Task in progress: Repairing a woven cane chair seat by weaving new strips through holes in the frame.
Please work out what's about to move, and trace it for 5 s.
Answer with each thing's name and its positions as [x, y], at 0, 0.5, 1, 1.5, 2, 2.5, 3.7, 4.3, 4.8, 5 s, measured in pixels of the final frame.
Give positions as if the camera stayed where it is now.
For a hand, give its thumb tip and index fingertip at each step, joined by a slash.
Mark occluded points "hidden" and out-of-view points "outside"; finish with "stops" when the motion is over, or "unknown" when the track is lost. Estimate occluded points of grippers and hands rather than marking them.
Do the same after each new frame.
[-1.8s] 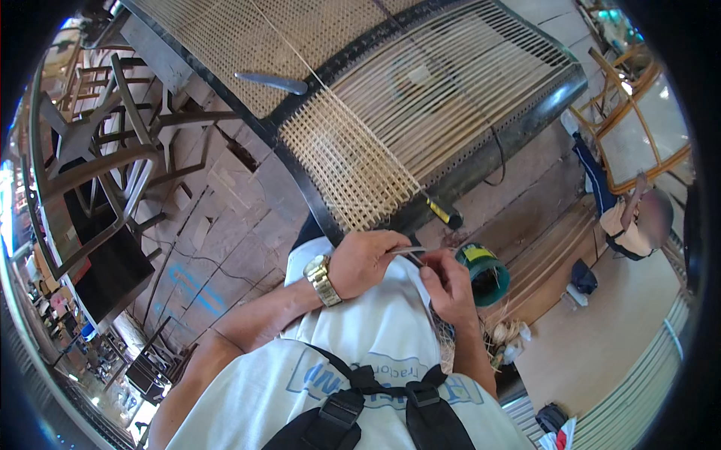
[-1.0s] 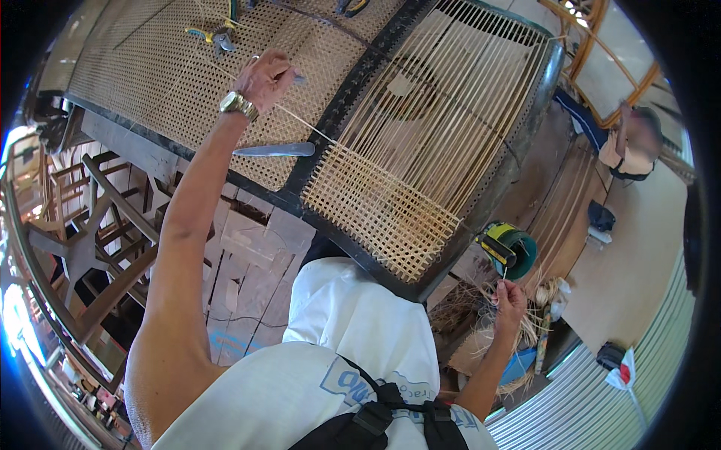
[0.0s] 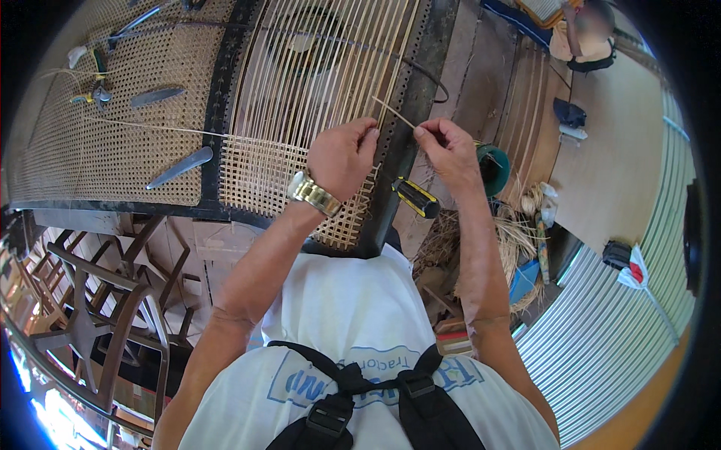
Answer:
long thin cane strip: [397, 114] [402, 129] [388, 123] [382, 120] [376, 116] [377, 116] [373, 114] [371, 112] [345, 140] [317, 160]
left hand: [375, 133]/[372, 124] [373, 126]/[371, 130] [369, 119]/[365, 119] [365, 119]/[356, 118] [356, 112]/[349, 111] [355, 113]/[360, 119] [348, 109]/[342, 107] [344, 95]/[355, 111] [171, 134]/[178, 138] [131, 139]/[146, 140]
right hand: [419, 131]/[418, 134] [425, 139]/[426, 149] [405, 136]/[406, 138] [397, 135]/[401, 136] [392, 131]/[397, 132] [393, 130]/[398, 130] [394, 126]/[400, 127] [389, 121]/[395, 118] [525, 218]/[526, 214] [596, 199]/[597, 189]

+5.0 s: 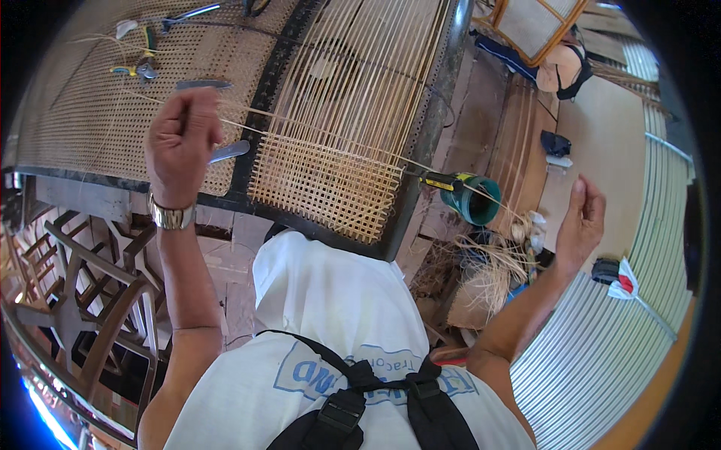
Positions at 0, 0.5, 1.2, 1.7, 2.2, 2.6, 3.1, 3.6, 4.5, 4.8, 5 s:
long thin cane strip: [366, 145] [333, 130] [381, 134] [390, 134] [376, 129] [377, 134] [372, 130] [369, 130] [361, 122] [363, 125] [337, 124]
left hand: [206, 95]/[216, 103] [281, 79]/[288, 84] [374, 141]/[372, 136] [375, 137]/[374, 141] [363, 134]/[365, 134] [364, 134]/[362, 138] [360, 130]/[356, 133] [355, 130]/[350, 128] [349, 120]/[352, 128] [355, 108]/[356, 116] [308, 111]/[305, 112]
right hand: [577, 181]/[577, 176] [367, 117]/[365, 117] [398, 139]/[402, 144] [407, 143]/[414, 144] [386, 138]/[393, 137] [388, 144]/[393, 141] [386, 139]/[390, 138] [380, 138]/[386, 138] [375, 133]/[383, 132] [371, 122]/[388, 127] [364, 145]/[383, 138]

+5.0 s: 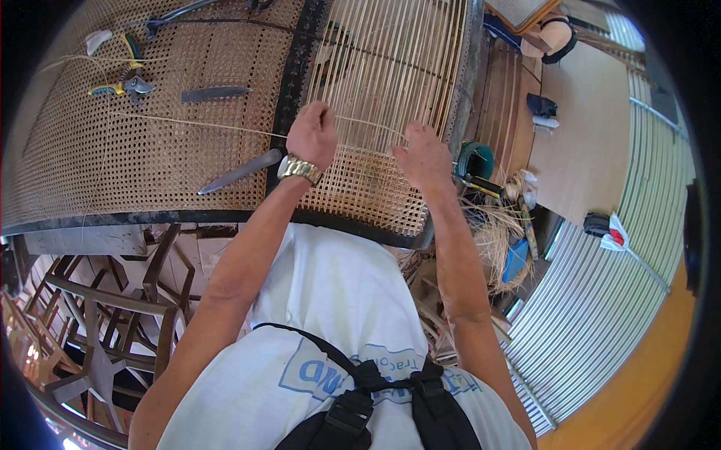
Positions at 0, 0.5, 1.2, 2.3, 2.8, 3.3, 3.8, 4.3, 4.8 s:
long thin cane strip: [366, 123] [261, 135] [422, 150] [383, 124] [374, 124] stops
left hand: [335, 111]/[331, 111] [80, 180]/[81, 173] [409, 183]/[406, 151] [368, 125]/[368, 130] [362, 123]/[355, 124] [357, 122]/[352, 120] [353, 113]/[351, 114] [359, 123]/[354, 125] [356, 117]/[348, 116]
right hand: [397, 143]/[412, 134] [331, 135]/[341, 113] [649, 194]/[649, 157] [398, 129]/[402, 134] [389, 129]/[394, 131] [383, 129]/[388, 129] stops

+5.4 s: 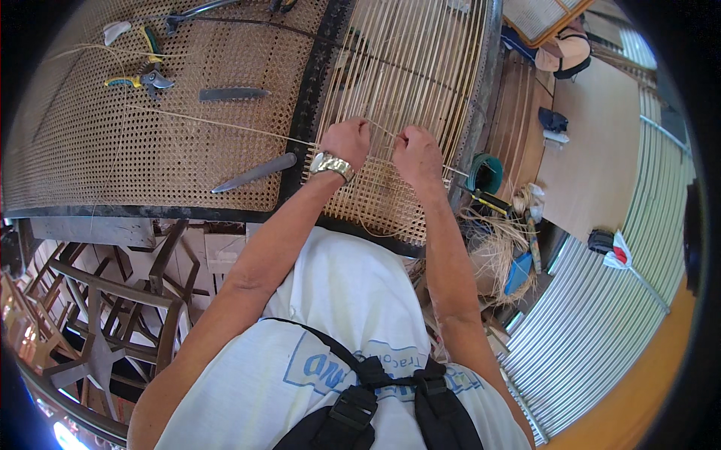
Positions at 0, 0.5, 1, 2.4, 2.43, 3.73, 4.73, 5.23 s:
long thin cane strip: [383, 129] [380, 127] [379, 126] [416, 157] [416, 158] [365, 127] [357, 123] [353, 120]
left hand: [365, 124]/[359, 123] [357, 124]/[353, 122] [363, 107]/[367, 122] [306, 81]/[313, 86] [331, 94]/[333, 99] [351, 122]/[349, 130] [338, 119]/[339, 126] [332, 117]/[328, 120]
right hand: [400, 138]/[404, 140] [397, 136]/[402, 136] [391, 129]/[405, 127] [587, 224]/[588, 207] [599, 244]/[602, 226] [379, 136]/[383, 137] [373, 131]/[375, 126] [370, 129]/[373, 126]

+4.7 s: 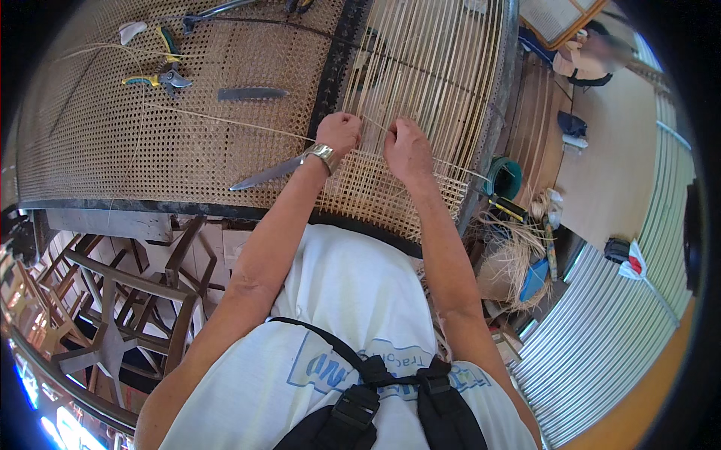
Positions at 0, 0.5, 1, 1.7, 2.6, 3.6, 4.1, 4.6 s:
long thin cane strip: [376, 124] [372, 121] [367, 120] [364, 118] [362, 117] [348, 133] stops
left hand: [357, 120]/[359, 126] [352, 118]/[347, 121] [347, 115]/[343, 117] [342, 118]/[334, 113] [340, 106]/[338, 104] [308, 123]/[308, 117] [305, 129]/[305, 127] [307, 130]/[309, 124]
right hand: [392, 132]/[394, 128] [389, 130]/[392, 128] [384, 131]/[391, 130] [384, 128]/[391, 128] [382, 122]/[397, 117] [384, 141]/[386, 134] [381, 141]/[385, 139] [395, 119]/[399, 110]

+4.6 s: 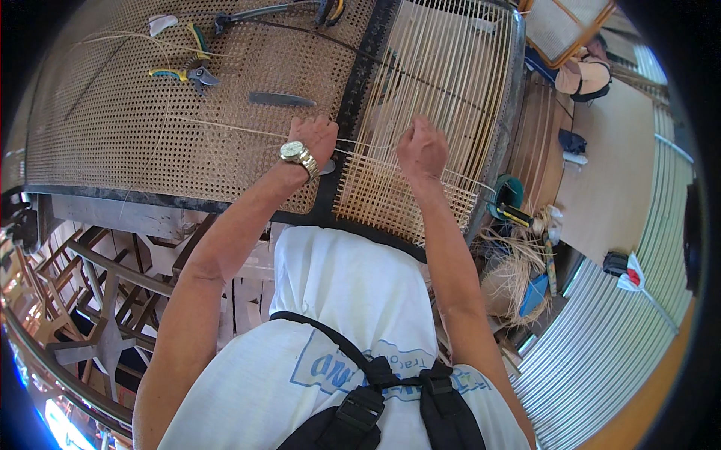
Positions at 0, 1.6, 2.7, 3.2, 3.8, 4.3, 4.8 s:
long thin cane strip: [366, 144] [376, 149] [417, 157] [404, 156] [407, 154] [443, 168] [414, 157]
left hand: [325, 138]/[327, 134] [184, 72]/[191, 59] [335, 134]/[317, 135] [168, 132]/[166, 131] [318, 132]/[317, 116] [325, 136]/[318, 131] [346, 139]/[328, 135]
right hand: [409, 132]/[413, 124] [502, 197]/[502, 196] [514, 225]/[511, 229] [520, 221]/[518, 222] [551, 229]/[552, 228] [564, 247]/[566, 248] [546, 246]/[545, 242]

